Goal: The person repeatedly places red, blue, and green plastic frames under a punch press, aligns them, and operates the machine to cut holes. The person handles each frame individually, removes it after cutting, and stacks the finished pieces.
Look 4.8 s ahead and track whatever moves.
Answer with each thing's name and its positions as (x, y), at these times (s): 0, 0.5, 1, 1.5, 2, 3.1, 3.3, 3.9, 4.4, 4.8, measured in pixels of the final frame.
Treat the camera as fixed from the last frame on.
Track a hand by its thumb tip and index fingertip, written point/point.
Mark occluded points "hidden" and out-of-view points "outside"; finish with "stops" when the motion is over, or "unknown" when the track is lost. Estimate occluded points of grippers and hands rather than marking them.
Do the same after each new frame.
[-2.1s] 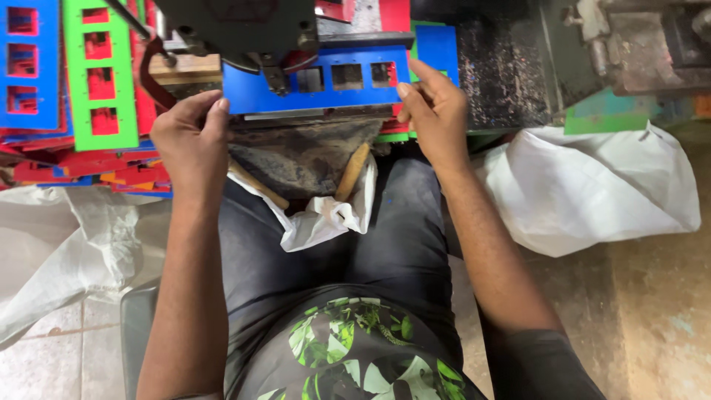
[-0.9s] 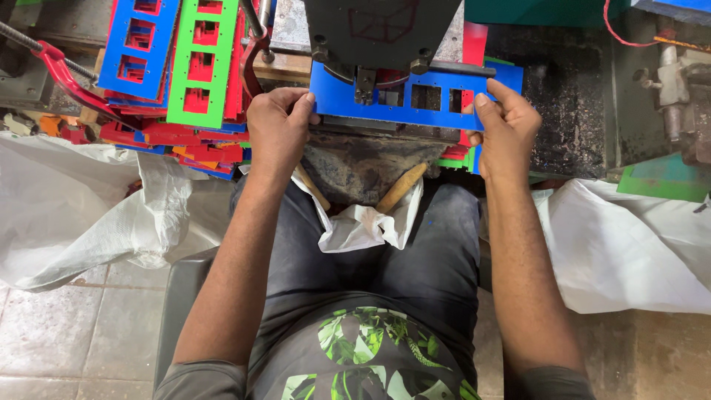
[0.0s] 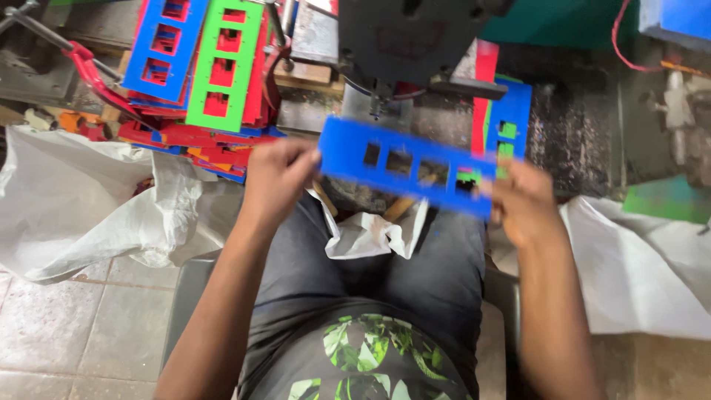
blue plastic frame with square holes: (405, 167) (258, 89) (226, 41) stops
blue plastic frame with square holes: (509, 122) (509, 122) (509, 122) (509, 122) (509, 122) (561, 142) (594, 177) (501, 154) (480, 127) (472, 125)
left hand: (314, 153)/(321, 153) (188, 66)/(138, 34) (196, 55)/(153, 53) (202, 60)/(186, 35) (220, 127)/(222, 87) (429, 217)/(430, 193) (460, 210)/(450, 178) (412, 145)/(418, 157) (385, 169)/(385, 127) (377, 170)/(379, 128)
right hand: (481, 183)/(482, 162) (301, 170)/(308, 124) (240, 87)/(242, 55) (222, 114)/(247, 67) (420, 223)/(413, 200) (596, 161)/(601, 165) (649, 211)/(648, 211) (532, 200)/(543, 176) (521, 160)/(542, 130) (516, 155)/(537, 125)

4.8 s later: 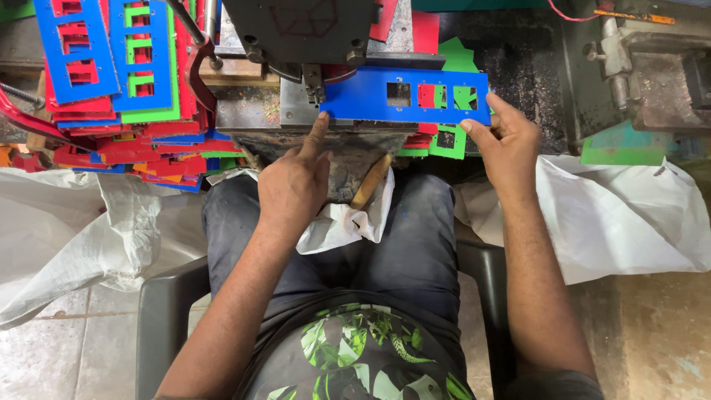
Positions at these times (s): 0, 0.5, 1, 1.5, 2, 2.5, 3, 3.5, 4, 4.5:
blue plastic frame with square holes: (404, 96) (351, 92) (349, 94) (329, 96) stops
left hand: (328, 157)/(322, 113) (270, 152)/(267, 113) (267, 152)/(265, 114) (252, 154)/(246, 122) (244, 152)/(242, 126) stops
right hand: (466, 123)/(482, 89) (414, 118)/(435, 88) (412, 119)/(436, 88) (393, 122)/(419, 91) stops

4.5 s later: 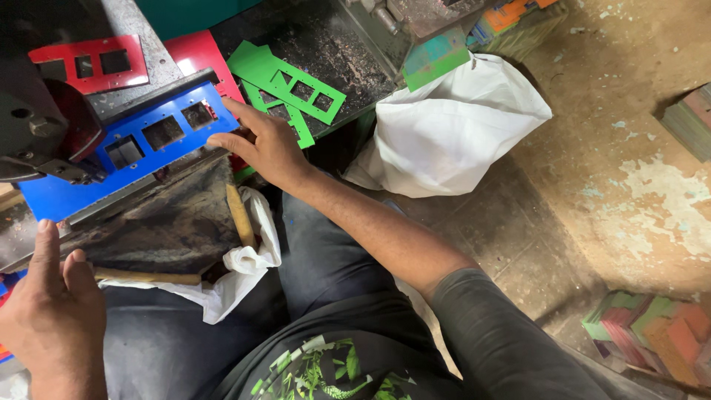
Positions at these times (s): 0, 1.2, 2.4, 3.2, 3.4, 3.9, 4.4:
blue plastic frame with square holes: (131, 150) (146, 140) outside outside outside outside outside
green plastic frame with square holes: (289, 82) (289, 82) (289, 82) (289, 82) (289, 82) (289, 82) (306, 85)
left hand: (74, 262)/(48, 240) (47, 211)/(71, 216) outside outside outside outside outside
right hand: (215, 141)/(223, 98) (226, 91)/(225, 77) (45, 323)/(22, 315) outside outside (325, 119)/(334, 122) (347, 98)/(359, 101)

